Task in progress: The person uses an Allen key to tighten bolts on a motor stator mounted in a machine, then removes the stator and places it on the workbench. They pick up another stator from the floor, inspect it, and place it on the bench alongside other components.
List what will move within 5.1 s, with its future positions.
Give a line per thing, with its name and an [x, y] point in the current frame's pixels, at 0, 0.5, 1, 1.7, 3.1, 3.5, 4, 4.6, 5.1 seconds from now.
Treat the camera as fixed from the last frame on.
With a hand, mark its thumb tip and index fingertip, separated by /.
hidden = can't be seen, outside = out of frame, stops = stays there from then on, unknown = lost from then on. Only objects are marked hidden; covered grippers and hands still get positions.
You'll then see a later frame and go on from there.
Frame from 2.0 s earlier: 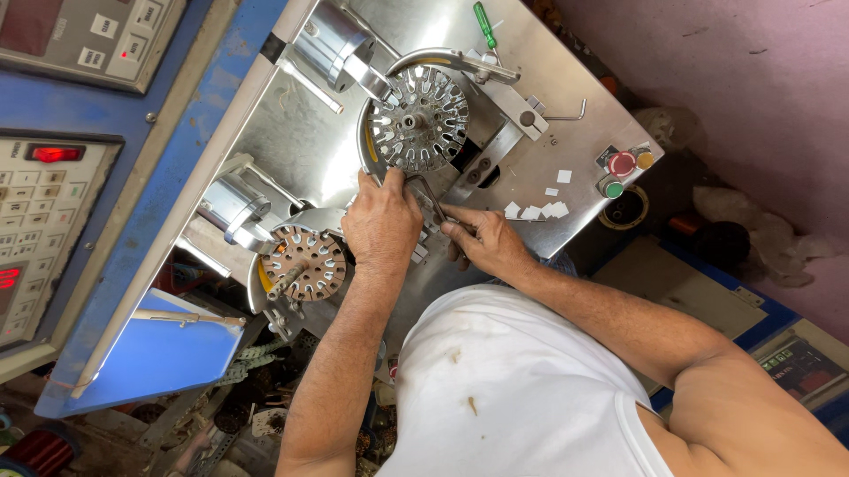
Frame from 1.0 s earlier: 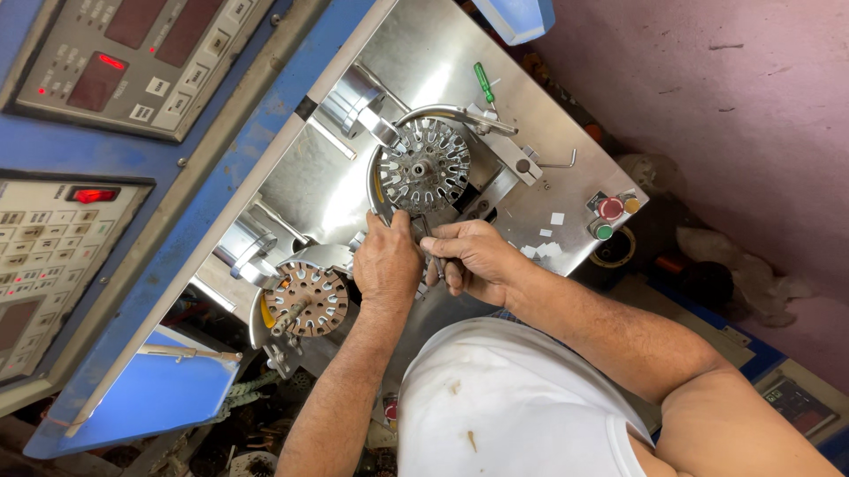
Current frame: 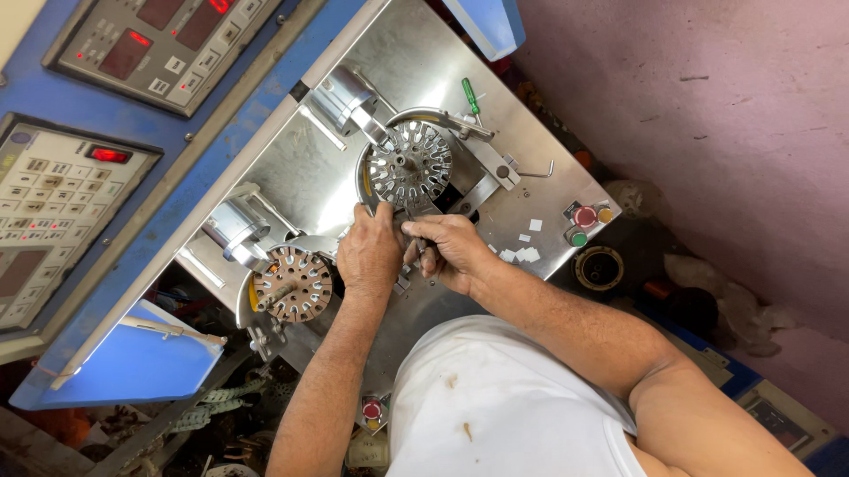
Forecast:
long steel Allen key: [417, 238] [419, 239] [429, 243] [381, 213] [440, 229] [459, 278] [469, 275] stops
left hand: [392, 224]/[383, 217] [391, 222]/[385, 217] [390, 220]/[381, 216] [378, 215]/[373, 213] [387, 211]/[380, 204] [399, 212]/[393, 204] [381, 206]/[374, 200] [494, 262]/[480, 251] [587, 345]/[580, 317]
right hand: [412, 224]/[407, 233] [413, 225]/[408, 231] [413, 222]/[409, 230] [410, 219]/[398, 225] [475, 273]/[466, 259] [488, 297]/[487, 290] [525, 306]/[521, 297] [624, 336]/[629, 328] [677, 305]/[691, 301]

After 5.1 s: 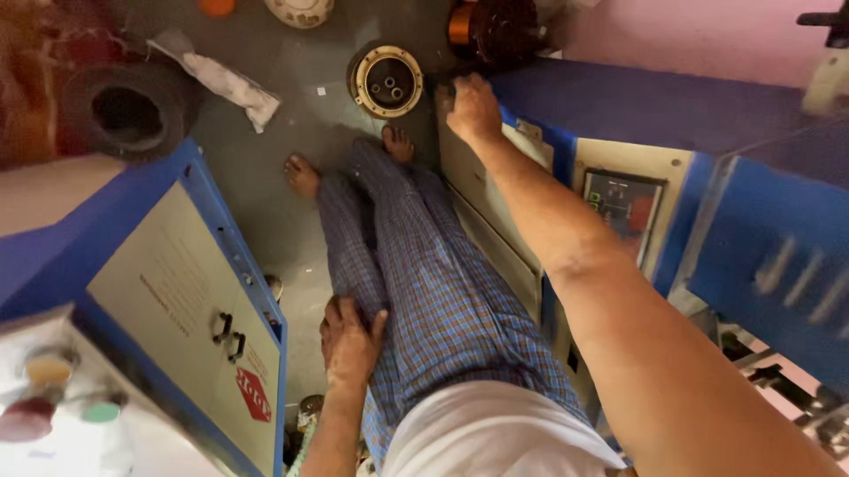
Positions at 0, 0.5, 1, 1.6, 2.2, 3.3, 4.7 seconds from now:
copper-wound stator with shaft: [504, 27] [493, 45] [510, 34] [359, 112] outside outside outside
left hand: [380, 314]/[346, 293] [368, 271]/[333, 264] [361, 268]/[329, 262] [342, 236]/[304, 206] outside outside outside
right hand: [447, 104]/[454, 79] [521, 19]/[545, 15] [536, 31]/[544, 35] [411, 132]/[416, 112] outside outside outside

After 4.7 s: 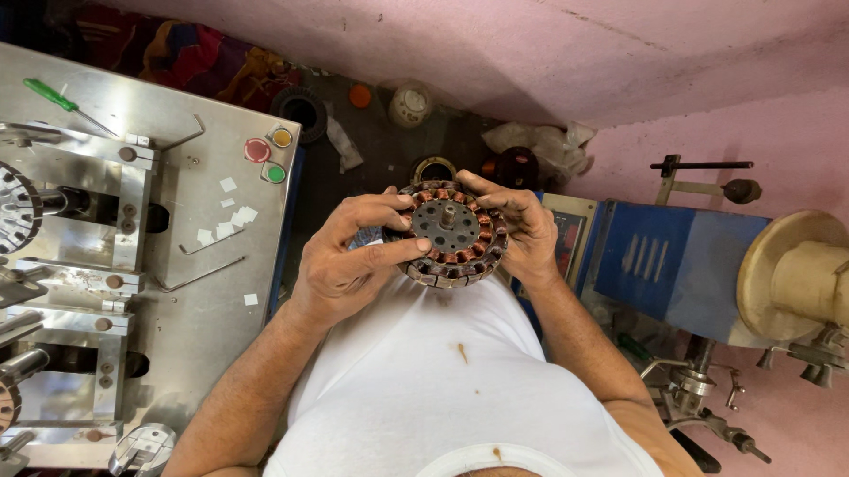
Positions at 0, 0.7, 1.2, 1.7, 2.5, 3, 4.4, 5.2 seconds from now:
copper-wound stator with shaft: [447, 233] [444, 232] [418, 206] [424, 198] [414, 195] [380, 236] [351, 282] [370, 267]
maroon round motor housing: [517, 168] [517, 168] [517, 168] [517, 168] [517, 168] [517, 168] [516, 164] [457, 149]
left hand: [419, 259]/[428, 252] [412, 253]/[421, 226] [395, 215]/[387, 188] [388, 198]/[391, 186] [407, 209]/[385, 179] [379, 245]/[354, 236] [347, 285]/[331, 272] [365, 280]/[346, 268]
right hand: [469, 231]/[485, 202] [467, 226]/[474, 201] [459, 219]/[449, 201] [467, 209]/[456, 190] [449, 204]/[439, 193] [451, 175]/[447, 181] [518, 164]/[513, 170] [465, 166]/[474, 161]

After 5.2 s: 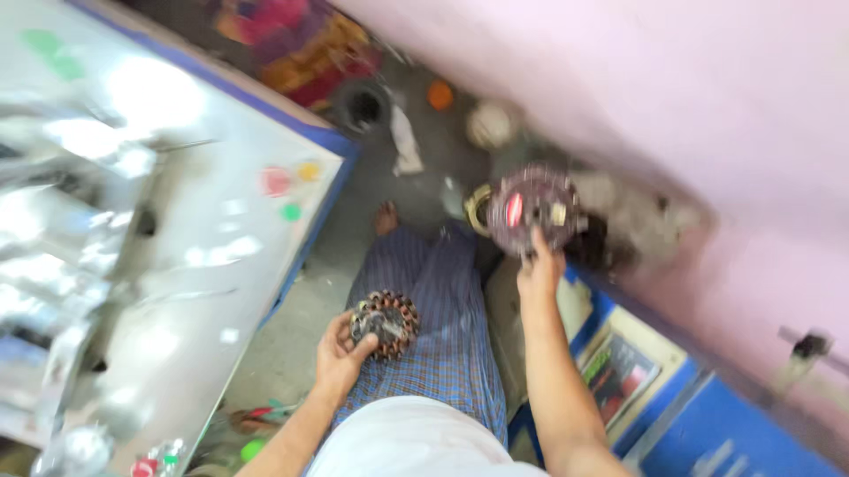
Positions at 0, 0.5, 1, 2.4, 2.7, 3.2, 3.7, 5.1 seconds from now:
copper-wound stator with shaft: [383, 325] [232, 403] [144, 386] [148, 359] [150, 357] [152, 360] [152, 360] hidden
maroon round motor housing: [533, 212] [340, 306] [168, 278] [190, 264] [185, 270] [184, 277] [184, 277] hidden
left hand: [372, 340]/[357, 314] [224, 433]/[203, 403] [141, 410]/[131, 396] [168, 371]/[144, 394] [176, 368]/[153, 395] [205, 413]/[185, 431] [318, 414]/[322, 409] outside
right hand: [536, 235]/[549, 228] [381, 314]/[395, 260] [209, 276]/[231, 217] [223, 264]/[223, 205] [230, 269]/[210, 200] [221, 280]/[165, 229] [243, 348]/[282, 343] outside

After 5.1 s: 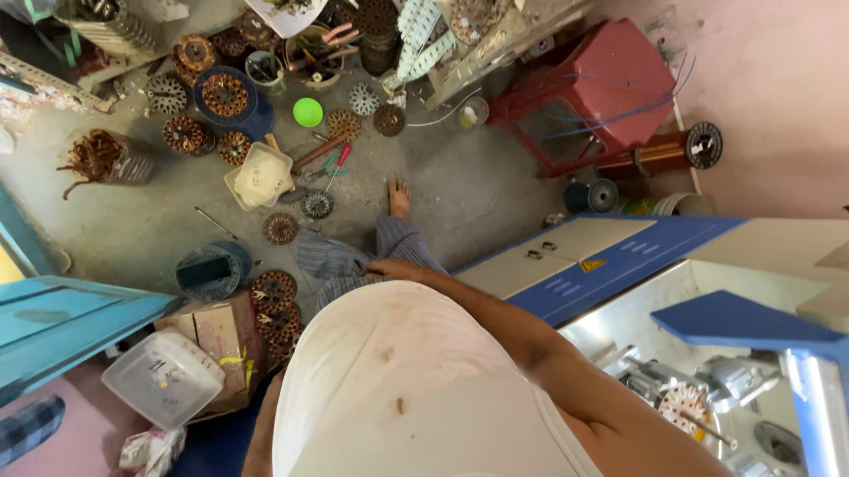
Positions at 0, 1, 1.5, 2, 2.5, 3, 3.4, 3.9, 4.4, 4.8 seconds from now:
left hand: [309, 363]/[305, 357] [383, 280]/[368, 267] [415, 259]/[394, 257] [425, 226]/[391, 248] [411, 216]/[381, 240] stops
right hand: [367, 274]/[364, 273] [400, 165]/[416, 174] [414, 185]/[409, 161] [406, 174]/[413, 156] [411, 161]/[420, 143] [441, 163]/[447, 165] [428, 158]/[435, 157] [431, 159]/[439, 160] stops

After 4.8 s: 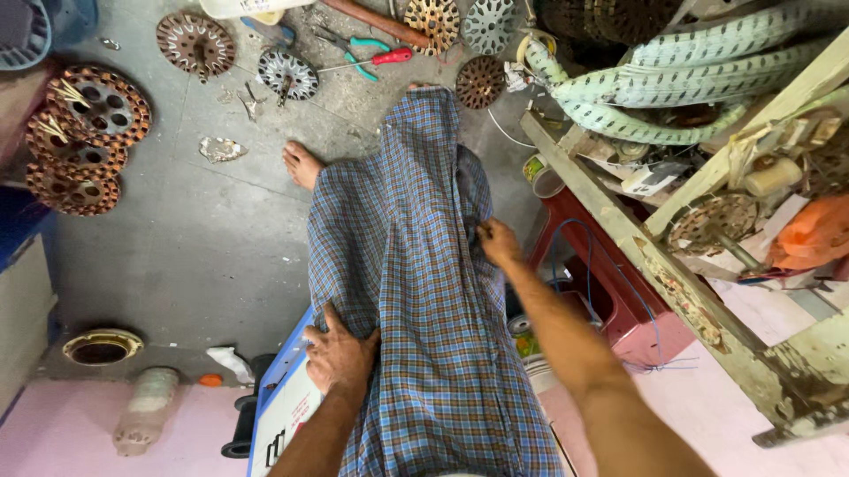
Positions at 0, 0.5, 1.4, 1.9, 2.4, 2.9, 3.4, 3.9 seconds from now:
right hand: [475, 230]/[476, 229] [473, 226]/[473, 223] [483, 233]/[480, 227] [475, 230]/[476, 227] [475, 230]/[477, 228] [476, 240]/[470, 234] outside outside

